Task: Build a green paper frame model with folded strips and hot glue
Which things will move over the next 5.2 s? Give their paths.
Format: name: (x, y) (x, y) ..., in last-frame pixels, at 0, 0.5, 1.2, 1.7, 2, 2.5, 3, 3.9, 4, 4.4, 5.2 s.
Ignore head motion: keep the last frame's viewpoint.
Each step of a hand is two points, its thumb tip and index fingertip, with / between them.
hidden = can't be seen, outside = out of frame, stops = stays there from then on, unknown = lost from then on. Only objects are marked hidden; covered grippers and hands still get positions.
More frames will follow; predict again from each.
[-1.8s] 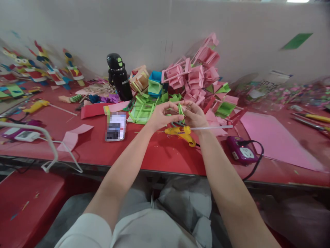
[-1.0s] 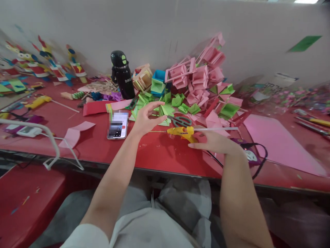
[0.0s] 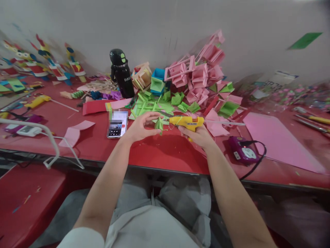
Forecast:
yellow hot glue gun: (188, 123) (186, 123) (185, 125) (187, 130) (189, 132) stops
green folded paper assembly: (159, 125) (160, 125) (158, 123) (156, 119) (157, 119) (157, 119) (158, 120) (171, 109) (171, 110) (173, 110) (177, 113)
folded green paper piece: (194, 107) (194, 107) (194, 107) (194, 107) (194, 107) (194, 107) (191, 107) (181, 107) (180, 107) (177, 108) hidden
left hand: (161, 132)/(161, 116) (162, 133)/(162, 117) (161, 131)/(160, 114) (158, 126)/(155, 110) (160, 127)/(157, 111) (160, 128)/(158, 112) (162, 127)/(160, 112) (174, 118)/(172, 105) (174, 118)/(172, 105) (175, 119)/(173, 105) (178, 123)/(179, 101)
right hand: (177, 128)/(181, 132) (177, 128)/(178, 128) (175, 131)/(175, 126) (179, 138)/(178, 132) (187, 144)/(186, 136) (198, 113)/(198, 104) unknown

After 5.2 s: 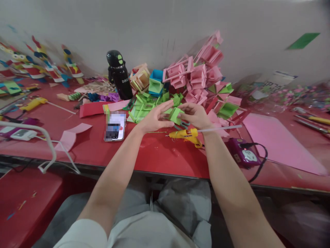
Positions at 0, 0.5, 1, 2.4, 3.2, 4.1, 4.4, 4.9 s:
yellow hot glue gun: (188, 136) (188, 136) (188, 136) (188, 136) (195, 129) (193, 125) (192, 125) (190, 125)
green folded paper assembly: (175, 115) (176, 115) (174, 113) (171, 113) (167, 116) (171, 124) stops
left hand: (176, 125)/(177, 103) (173, 117)/(174, 112) (169, 113)/(170, 106) (166, 112)/(166, 107) (162, 116)/(165, 113) (169, 129)/(173, 118) (170, 131)/(172, 119) (170, 131)/(172, 119)
right hand: (176, 116)/(177, 110) (175, 117)/(178, 111) (178, 115)/(180, 115) (184, 114)/(182, 114) (189, 137)/(185, 133) (182, 130)/(183, 130) (182, 130)/(181, 128) (184, 131)/(180, 127)

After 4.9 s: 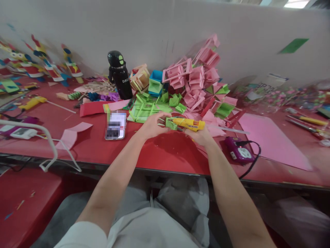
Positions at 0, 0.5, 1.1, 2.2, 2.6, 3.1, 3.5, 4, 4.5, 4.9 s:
yellow hot glue gun: (189, 124) (189, 125) (189, 126) (191, 140) stops
green folded paper assembly: (171, 123) (170, 122) (169, 120) (168, 117) (169, 119) stops
folded green paper piece: (181, 108) (181, 108) (181, 108) (181, 108) (180, 106) (179, 112) (175, 117) (172, 118) hidden hidden
left hand: (170, 130)/(172, 118) (168, 129)/(171, 117) (168, 127)/(168, 115) (167, 125)/(166, 112) (167, 126)/(168, 114) (167, 126)/(169, 115) (167, 127)/(170, 114) stops
right hand: (183, 130)/(179, 126) (184, 131)/(178, 126) (183, 132)/(179, 128) (188, 112)/(187, 109) (183, 104)/(182, 106) (181, 112)/(183, 109) (174, 119)/(173, 112) (171, 119)/(171, 114) (171, 120)/(171, 115) (169, 121)/(170, 116)

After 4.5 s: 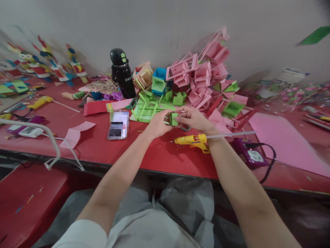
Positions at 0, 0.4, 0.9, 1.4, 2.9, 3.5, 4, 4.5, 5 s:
yellow hot glue gun: (196, 141) (196, 141) (196, 141) (196, 141) (195, 141) (200, 121) (195, 120) (195, 120) (194, 122)
left hand: (174, 128)/(175, 114) (174, 129)/(176, 114) (174, 122)/(175, 110) (170, 120)/(171, 112) (169, 118)/(170, 113) (171, 123)/(173, 114) stops
right hand: (174, 120)/(174, 115) (173, 121)/(174, 116) (173, 118)/(175, 111) (173, 122)/(170, 111) (198, 153)/(192, 141) (193, 129)/(193, 130) (189, 127)/(191, 130) (189, 127)/(193, 133) (189, 129)/(192, 134)

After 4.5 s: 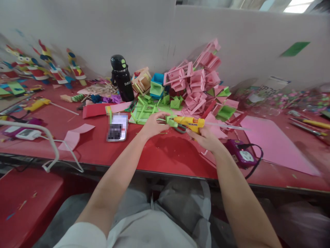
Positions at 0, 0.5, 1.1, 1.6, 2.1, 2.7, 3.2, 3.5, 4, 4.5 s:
yellow hot glue gun: (191, 123) (190, 125) (188, 143) stops
folded green paper piece: (176, 103) (176, 103) (176, 103) (176, 103) (176, 101) (184, 117) (178, 118) (177, 118) hidden hidden
left hand: (169, 127)/(171, 116) (169, 126)/(169, 115) (167, 124)/(167, 112) (167, 123)/(168, 112) (169, 125)/(170, 114) (169, 125)/(171, 115) (171, 127)/(174, 114) (171, 127)/(174, 112) (174, 123)/(175, 113) (171, 119)/(174, 111)
right hand: (186, 129)/(189, 135) (186, 131)/(188, 136) (187, 150)/(184, 144) (194, 123)/(190, 122) (176, 107)/(172, 105) (184, 117)/(183, 116) (176, 119)/(177, 117) (173, 119)/(178, 119) (174, 119)/(179, 112) (176, 117)/(178, 109)

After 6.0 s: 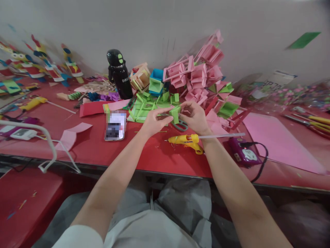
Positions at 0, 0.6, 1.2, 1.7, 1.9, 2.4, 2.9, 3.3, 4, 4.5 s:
yellow hot glue gun: (189, 141) (189, 141) (189, 141) (189, 141) (189, 141) (189, 141) (189, 141) (186, 141) (193, 122) (192, 124)
green folded paper assembly: (175, 114) (173, 117) (174, 117) (175, 117) (175, 118) (175, 118) (172, 115) (170, 116) (173, 122) (173, 121)
left hand: (174, 118)/(175, 109) (170, 119)/(171, 112) (171, 119)/(168, 112) (171, 119)/(174, 114) (173, 122)/(176, 112) (174, 126)/(176, 111) (171, 123)/(171, 110) (170, 123)/(170, 110) (171, 129)/(174, 116) (171, 128)/(173, 115)
right hand: (175, 115)/(181, 107) (174, 115)/(179, 109) (176, 114)/(179, 110) (175, 115)/(181, 111) (176, 115)/(181, 111) (175, 116)/(180, 112) (193, 131)/(187, 124) (184, 150)/(182, 141) (187, 128)/(186, 131) (186, 129)/(186, 132)

